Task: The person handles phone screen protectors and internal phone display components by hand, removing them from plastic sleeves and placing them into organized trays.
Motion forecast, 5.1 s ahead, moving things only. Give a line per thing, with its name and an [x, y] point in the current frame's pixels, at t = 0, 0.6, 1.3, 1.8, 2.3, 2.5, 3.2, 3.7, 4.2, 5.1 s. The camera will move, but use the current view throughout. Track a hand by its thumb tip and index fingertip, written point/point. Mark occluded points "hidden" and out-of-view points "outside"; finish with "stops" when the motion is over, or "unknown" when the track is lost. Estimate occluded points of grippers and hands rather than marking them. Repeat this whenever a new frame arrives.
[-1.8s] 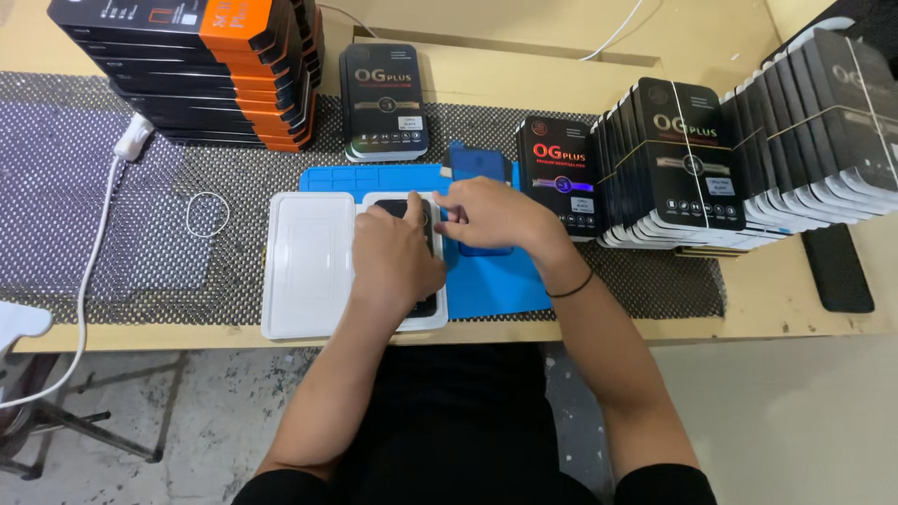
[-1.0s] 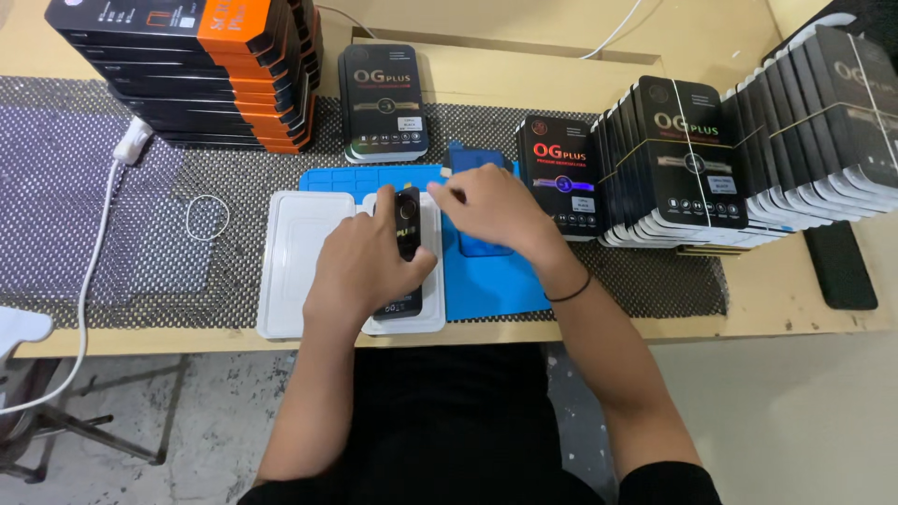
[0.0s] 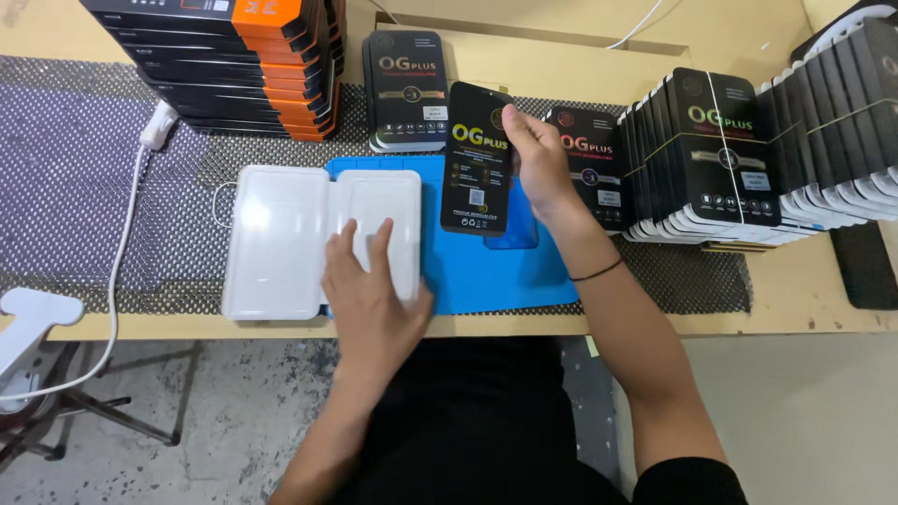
phone display panel: [477, 159] [436, 211] [444, 242] [443, 242] [438, 237] [437, 236] [436, 235] [440, 239] [438, 226] [439, 236]
OG Plus clamshell case with white tray: [326, 243] [248, 229] stops
clear printed protective film: [477, 156] [436, 209] [444, 239] [444, 239] [439, 256] [472, 273] [477, 261] [474, 262] [406, 302] [405, 310]
left hand: [415, 288]/[385, 219] [447, 273]/[423, 226] [464, 298]/[433, 268] [484, 340]/[471, 296] [459, 322]/[464, 300] [455, 320]/[463, 300] [457, 331]/[464, 295] [460, 328]/[467, 298] [453, 335]/[460, 300] [398, 307]/[418, 276]
right hand: [499, 107]/[478, 125] [451, 166]/[462, 192] [458, 205]/[478, 209] [454, 188]/[456, 184] [452, 285]/[454, 281] [509, 280]/[509, 275] [537, 258]/[535, 258] [536, 259]/[532, 260] [385, 357]/[401, 362] [386, 364]/[387, 364]

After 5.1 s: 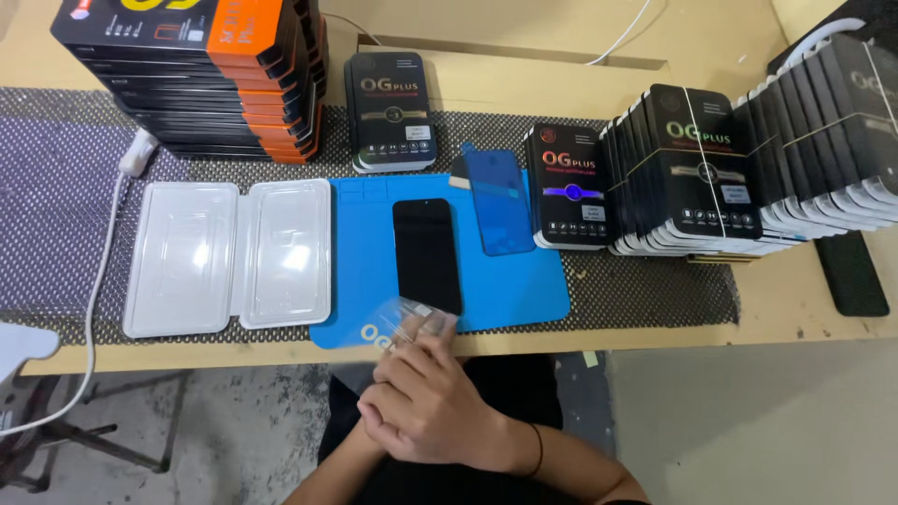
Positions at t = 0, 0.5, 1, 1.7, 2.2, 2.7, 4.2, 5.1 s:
clear printed protective film: [389, 341] [389, 349] [394, 355] [393, 354] [399, 353] [420, 363] [426, 261] [426, 262]
black squeegee with felt edge: [483, 171] [483, 171] [483, 171] [483, 171] [483, 171] [483, 171] [483, 171] [463, 161]
left hand: [388, 329]/[407, 298] [375, 348]/[407, 314] [437, 372]/[455, 333] [443, 359]/[456, 333] [442, 347]/[455, 327] [433, 340]/[436, 326] [469, 361]/[454, 327] [472, 363]/[454, 323]
right hand: [369, 399]/[371, 397] [375, 398]/[382, 397] [377, 415]/[389, 415] [376, 417]/[387, 418] [385, 413]/[396, 415] [442, 416]/[446, 414] [480, 282]/[476, 255] [453, 173]/[467, 166]

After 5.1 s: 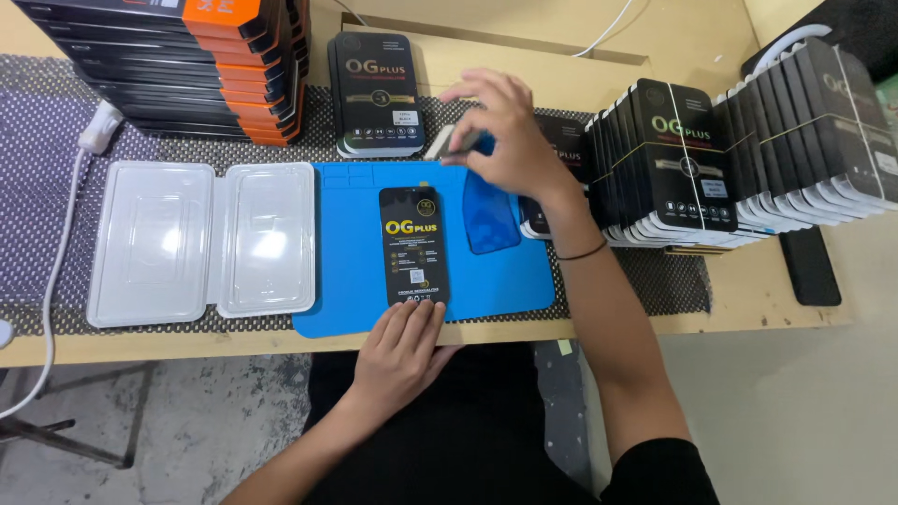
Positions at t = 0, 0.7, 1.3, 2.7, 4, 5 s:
phone display panel: [414, 247] [415, 250] [412, 251] [409, 244] [365, 240] [412, 257]
black squeegee with felt edge: [455, 142] [468, 268] [429, 309] [404, 252] [478, 180] [478, 180]
left hand: [460, 345]/[442, 306] [422, 208]/[415, 181] [422, 203]/[409, 189] [432, 168]/[417, 161] [343, 284]/[330, 217] [436, 297]/[389, 236]
right hand: [444, 154]/[458, 147] [473, 273]/[467, 261] [442, 321]/[416, 315] [442, 261]/[402, 252] [459, 244]/[456, 199] [438, 298]/[447, 251]

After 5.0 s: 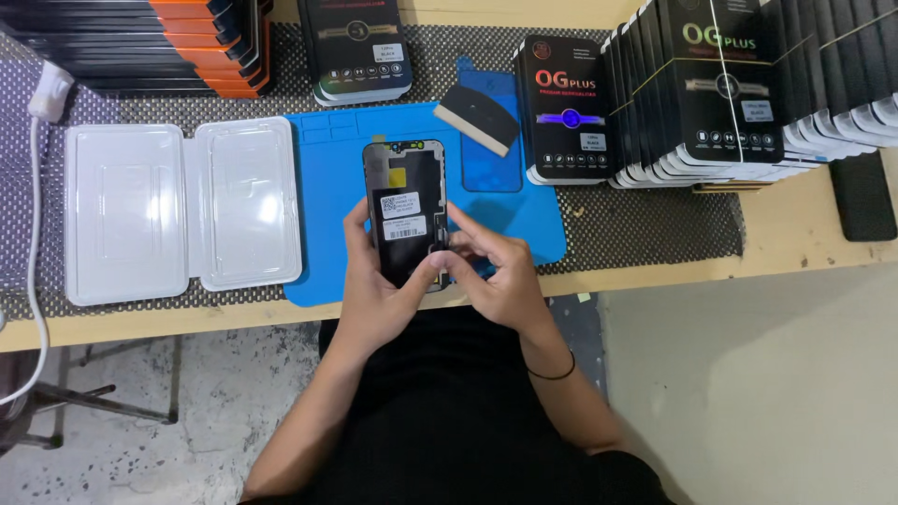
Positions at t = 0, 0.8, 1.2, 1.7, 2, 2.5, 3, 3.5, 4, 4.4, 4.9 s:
phone display panel: [407, 213] [405, 218] [405, 219] [405, 219] [405, 216] [405, 221] [402, 222] [416, 226] [418, 225] [403, 224] [475, 172]
left hand: [436, 256]/[380, 191] [427, 253]/[379, 196] [420, 253]/[376, 197] [416, 263]/[382, 196] [443, 258]/[375, 194] [445, 259]/[375, 201] [432, 260]/[371, 201] [425, 271]/[389, 202] [430, 265]/[393, 203] [421, 261]/[381, 206] [306, 267]/[280, 258]
right hand: [439, 257]/[445, 204] [456, 250]/[445, 206] [456, 251]/[443, 207] [458, 248]/[445, 205] [462, 251]/[444, 208] [461, 255]/[446, 211] [471, 249]/[449, 215] [447, 268]/[458, 226] [446, 261]/[456, 229] [442, 280]/[447, 220] [497, 231]/[497, 183]

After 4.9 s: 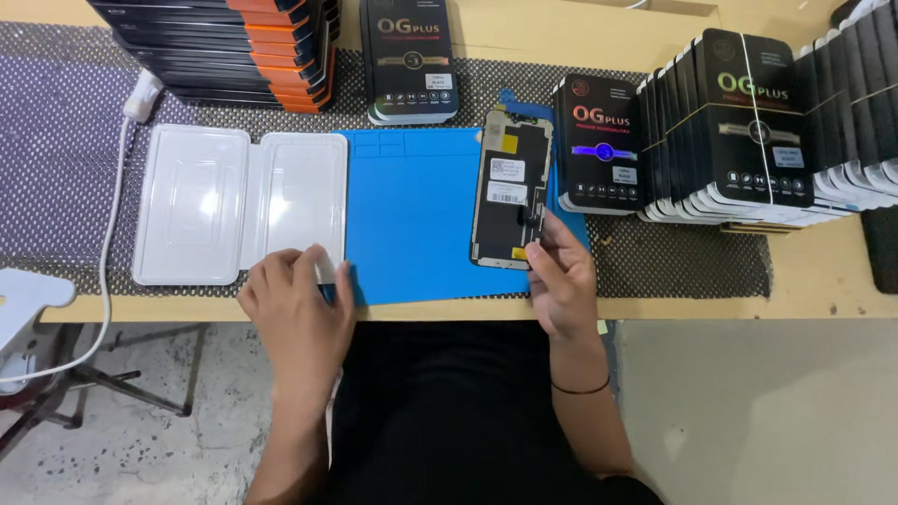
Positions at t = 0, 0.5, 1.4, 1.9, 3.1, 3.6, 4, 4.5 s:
phone display panel: [511, 191] [523, 192] [457, 224] [425, 212] stops
OG Plus clamshell case with white tray: [244, 208] [370, 222] [367, 219] [367, 218] [379, 213] stops
clear printed protective film: hidden hidden [458, 221] [425, 209] stops
left hand: [345, 267]/[322, 256] [476, 285]/[451, 261] [429, 297]/[421, 279] [335, 258]/[275, 233] [323, 253]/[305, 237] [323, 252]/[305, 236] [344, 261]/[324, 240] [444, 275]/[405, 251]
right hand: [527, 247]/[530, 203] [547, 245]/[546, 202] [492, 254]/[512, 194] [458, 208]/[461, 171] [430, 219]/[450, 197] [400, 253]/[418, 200] [435, 231]/[462, 194] [443, 247]/[461, 211]

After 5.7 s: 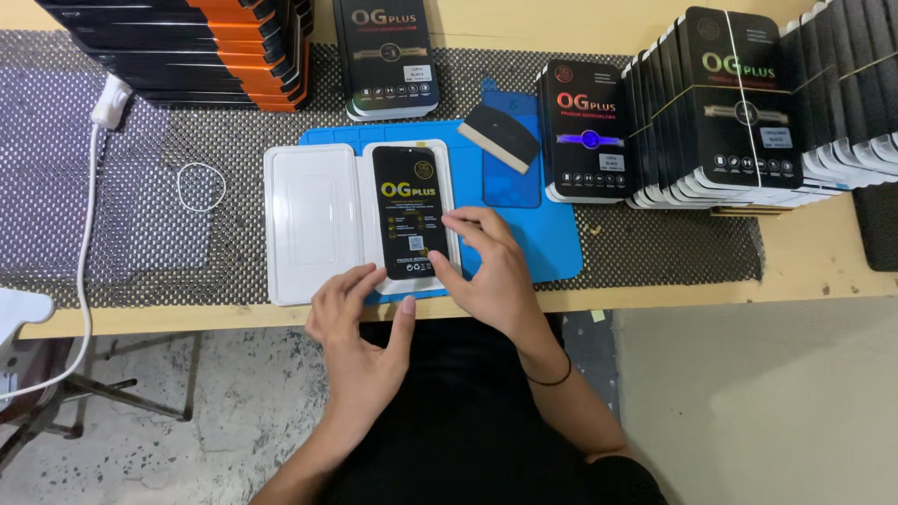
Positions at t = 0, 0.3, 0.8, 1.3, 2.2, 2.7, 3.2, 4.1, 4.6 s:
OG Plus clamshell case with white tray: [361, 220] [358, 222] [358, 224] [361, 223] [360, 221] [360, 221] [359, 220] [411, 214] [409, 214]
left hand: [410, 302]/[388, 273] [422, 273]/[401, 270] [397, 280]/[377, 278] [308, 262]/[266, 240] [315, 260]/[285, 243] [315, 260]/[287, 243] [317, 258]/[291, 244] [459, 283]/[451, 256] [456, 288]/[448, 266]
right hand: [434, 253]/[440, 219] [433, 254]/[438, 219] [446, 239]/[441, 214] [446, 230]/[449, 203] [438, 233]/[445, 197] [424, 248]/[445, 197] [419, 248]/[416, 188] [455, 223]/[447, 178] [443, 233]/[435, 187]

